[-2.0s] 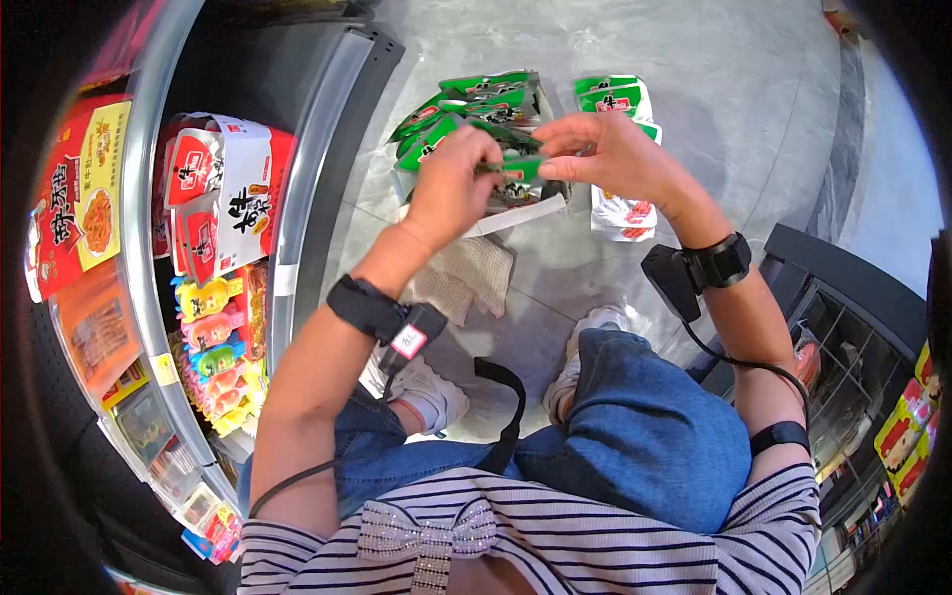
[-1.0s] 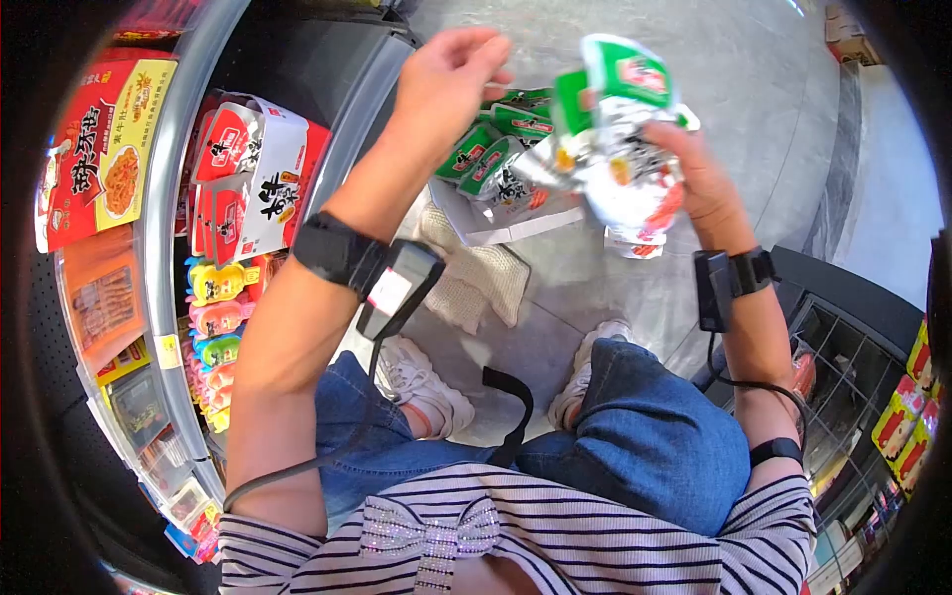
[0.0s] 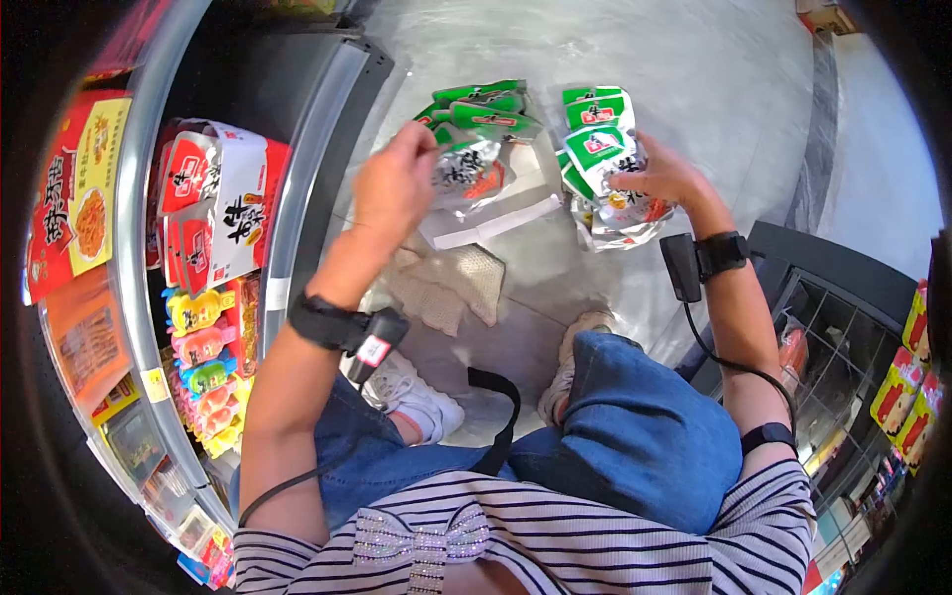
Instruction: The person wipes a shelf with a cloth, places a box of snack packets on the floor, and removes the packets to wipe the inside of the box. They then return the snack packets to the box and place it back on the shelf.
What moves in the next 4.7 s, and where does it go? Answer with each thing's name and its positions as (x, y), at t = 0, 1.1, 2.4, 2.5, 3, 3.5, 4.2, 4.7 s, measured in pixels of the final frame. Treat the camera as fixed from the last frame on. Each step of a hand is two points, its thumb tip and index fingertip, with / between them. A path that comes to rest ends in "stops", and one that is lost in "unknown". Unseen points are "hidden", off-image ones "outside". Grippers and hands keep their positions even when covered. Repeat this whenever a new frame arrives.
small bunch of green and silver snack packets: (613, 186) (614, 232) stops
large bunch of green and silver snack packets: (464, 164) (605, 125) (615, 105) (628, 104) (628, 116) (572, 117) (594, 116) (593, 118)
left hand: (429, 153)/(425, 146) (429, 169)/(415, 148) (506, 105)/(492, 73) (505, 158)/(505, 103) (489, 125)/(471, 118) (514, 78)/(506, 77) (474, 174)/(455, 173) (459, 145)/(465, 132)
right hand: (611, 181)/(630, 135) (602, 117)/(592, 110) (636, 84)/(612, 75) (652, 84)/(625, 76) (657, 107)/(611, 105) (608, 112)/(572, 93) (642, 100)/(598, 97) (639, 95)/(595, 94)

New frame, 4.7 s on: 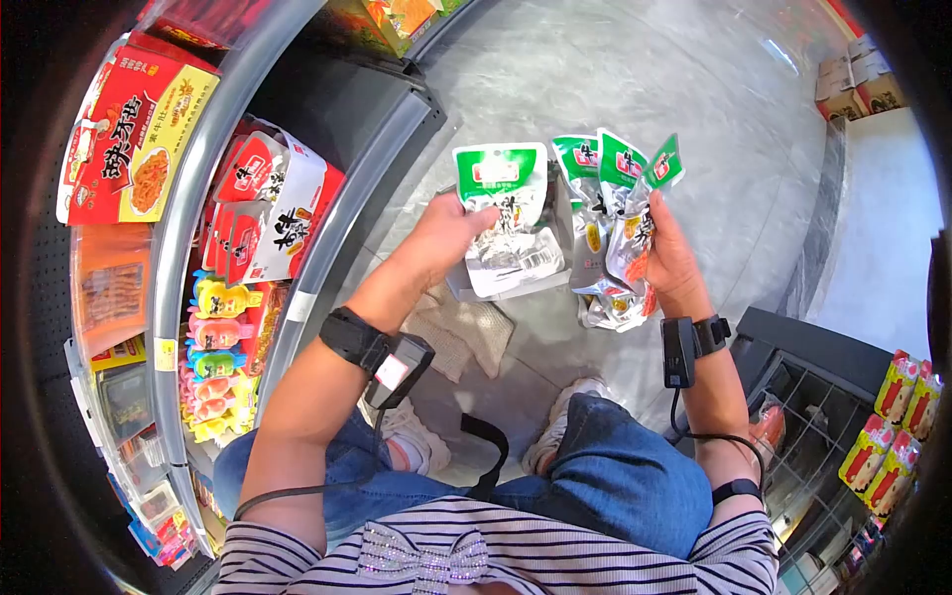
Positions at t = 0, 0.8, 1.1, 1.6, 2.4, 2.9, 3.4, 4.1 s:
white cardboard snack display box: (506, 253) (506, 253) (506, 253) (506, 253) (514, 234) (539, 237) (511, 262) (511, 262)
large bunch of green and silver snack packets: (614, 208) (571, 223) (578, 223) (655, 192) (650, 205) (655, 198) (565, 218) (535, 219)
left hand: (501, 213)/(506, 202) (522, 212)/(534, 219) (537, 212)/(548, 237) (522, 216)/(516, 214) (512, 231)/(539, 204) (529, 232)/(527, 222) (523, 236)/(531, 223) (547, 246)/(482, 181)
right hand: (655, 191)/(618, 185) (609, 208)/(589, 192) (612, 209)/(581, 199) (712, 181)/(642, 165) (698, 194)/(646, 185) (695, 193)/(649, 186) (603, 216)/(575, 199) (551, 225)/(552, 173)

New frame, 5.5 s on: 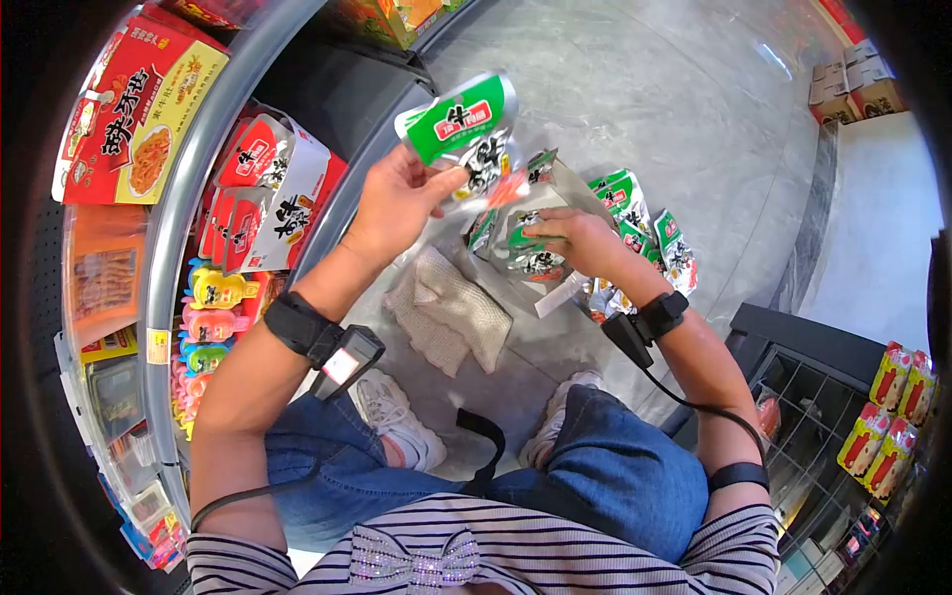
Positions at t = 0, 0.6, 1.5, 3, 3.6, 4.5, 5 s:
white cardboard snack display box: (524, 245) (524, 245) (542, 253) (532, 208) (553, 223) stops
large bunch of green and silver snack packets: (524, 245) (530, 283) (515, 241) (499, 206) (508, 205) stops
green and silver snack packet: (467, 144) (527, 229) (521, 272) (502, 221) (516, 224) stops
left hand: (461, 172)/(452, 154) (512, 264)/(518, 232) (497, 290)/(481, 265) (501, 245)/(467, 196) (485, 241)/(449, 201) (486, 218)/(468, 178) (503, 239)/(511, 210)
right hand: (550, 250)/(528, 233) (550, 257)/(540, 213) (559, 268)/(548, 247) (519, 246)/(535, 217) (562, 213)/(567, 202) (652, 253)/(679, 215) (681, 238)/(686, 225)

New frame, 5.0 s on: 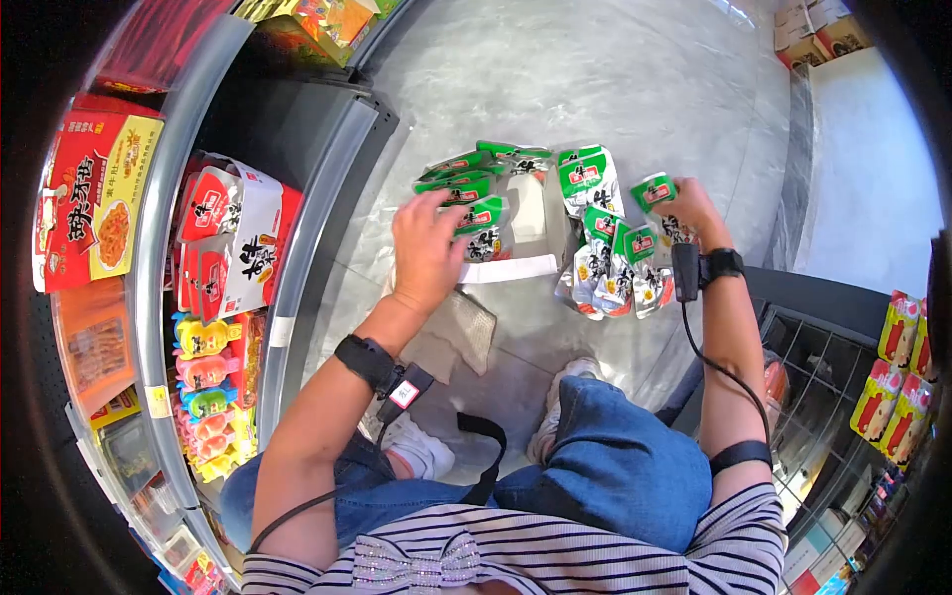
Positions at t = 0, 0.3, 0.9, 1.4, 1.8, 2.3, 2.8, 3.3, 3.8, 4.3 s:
large bunch of green and silver snack packets: (466, 205) (460, 195) (446, 196) (431, 193) (429, 188) (423, 187) (429, 196) (434, 199) (441, 204) (434, 198)
green and silver snack packet: (662, 208) (564, 175) (521, 180) (512, 197) (504, 196) (501, 195) (487, 184) (490, 169) (483, 169) (503, 171)
left hand: (464, 242)/(466, 212) (504, 247)/(514, 232) (478, 241)/(491, 226) (468, 221)/(467, 201) (457, 228)/(461, 192) (439, 212)/(449, 179) (444, 194)/(439, 156) (415, 189)/(413, 176) (441, 176)/(446, 165) (473, 156)/(470, 148)
right hand: (657, 208)/(661, 194) (595, 172)/(595, 150) (553, 193)/(561, 184) (548, 209)/(544, 198) (554, 201)/(529, 184) (554, 215)/(537, 215) (545, 171)/(525, 168) (549, 181)/(521, 162) (512, 192)/(511, 187) (506, 194)/(511, 189)

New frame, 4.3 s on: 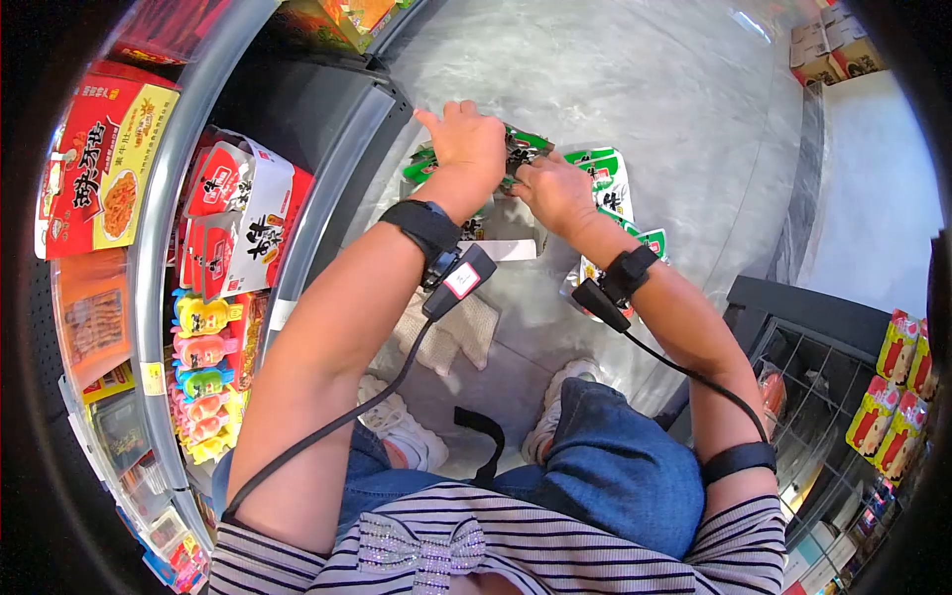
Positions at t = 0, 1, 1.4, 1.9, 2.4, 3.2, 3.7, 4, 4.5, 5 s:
green and silver snack packet: (653, 268) (653, 268) (653, 268) (653, 268) (653, 268) (653, 268) (657, 280) (681, 171) (523, 166) (506, 188)
left hand: (488, 149)/(486, 141) (480, 148)/(475, 145) (477, 147)/(472, 144) (492, 231)/(506, 221) (528, 202)/(533, 198) (540, 212)/(534, 201) (489, 224)/(495, 211) (475, 239)/(480, 229) (457, 240)/(463, 229) (477, 148)/(487, 140)
right hand: (519, 190)/(524, 184) (525, 186)/(523, 178) (516, 163)/(509, 146) (530, 173)/(544, 119) (532, 210)/(543, 171) (646, 233)/(666, 208) (657, 243)/(678, 222) (702, 157)/(690, 155) (554, 148)/(553, 149) (532, 170)/(533, 164)

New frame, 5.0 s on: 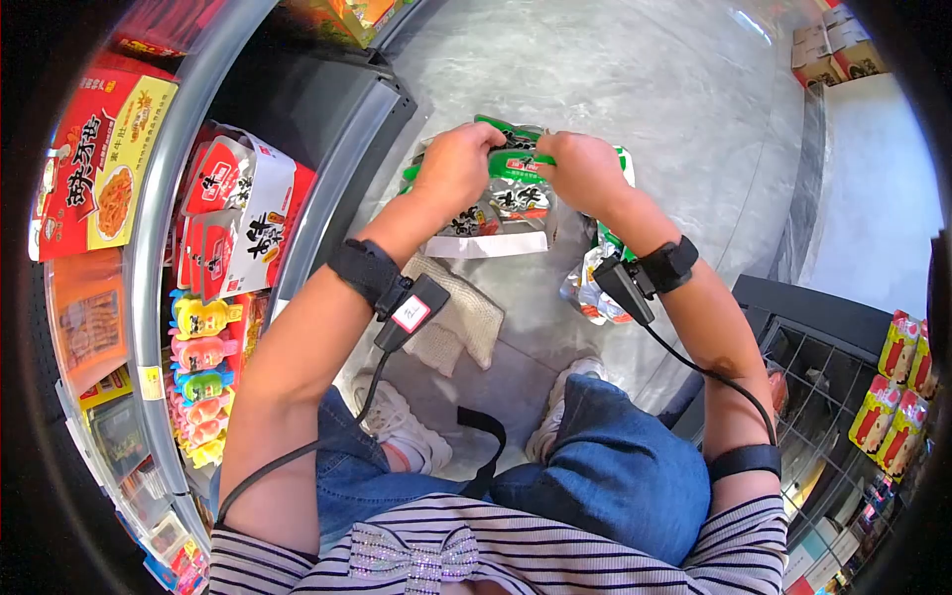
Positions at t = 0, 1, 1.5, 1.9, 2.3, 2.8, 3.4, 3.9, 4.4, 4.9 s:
white cardboard snack display box: (491, 201) (496, 188) (496, 179) stops
green and silver snack packet: (518, 186) (524, 175) (526, 166) (529, 171) (541, 162) (542, 159) (520, 169) (530, 156) (541, 143) (530, 160)
left hand: (486, 145)/(496, 137) (508, 153)/(506, 149) (520, 163)/(498, 135) (511, 198)/(505, 158) (527, 195)/(526, 152) (523, 180)/(516, 150) (530, 138)/(509, 135) (520, 147)/(516, 133) (518, 117)/(521, 112) (518, 169)/(525, 134)
right hand: (541, 168)/(542, 162) (537, 177)/(541, 164) (539, 163)/(546, 152) (546, 161)/(552, 152) (561, 164)/(571, 163) (561, 166)/(570, 155) (525, 162)/(513, 158) (518, 212)/(526, 220) (515, 216)/(514, 215) (620, 166)/(617, 158)

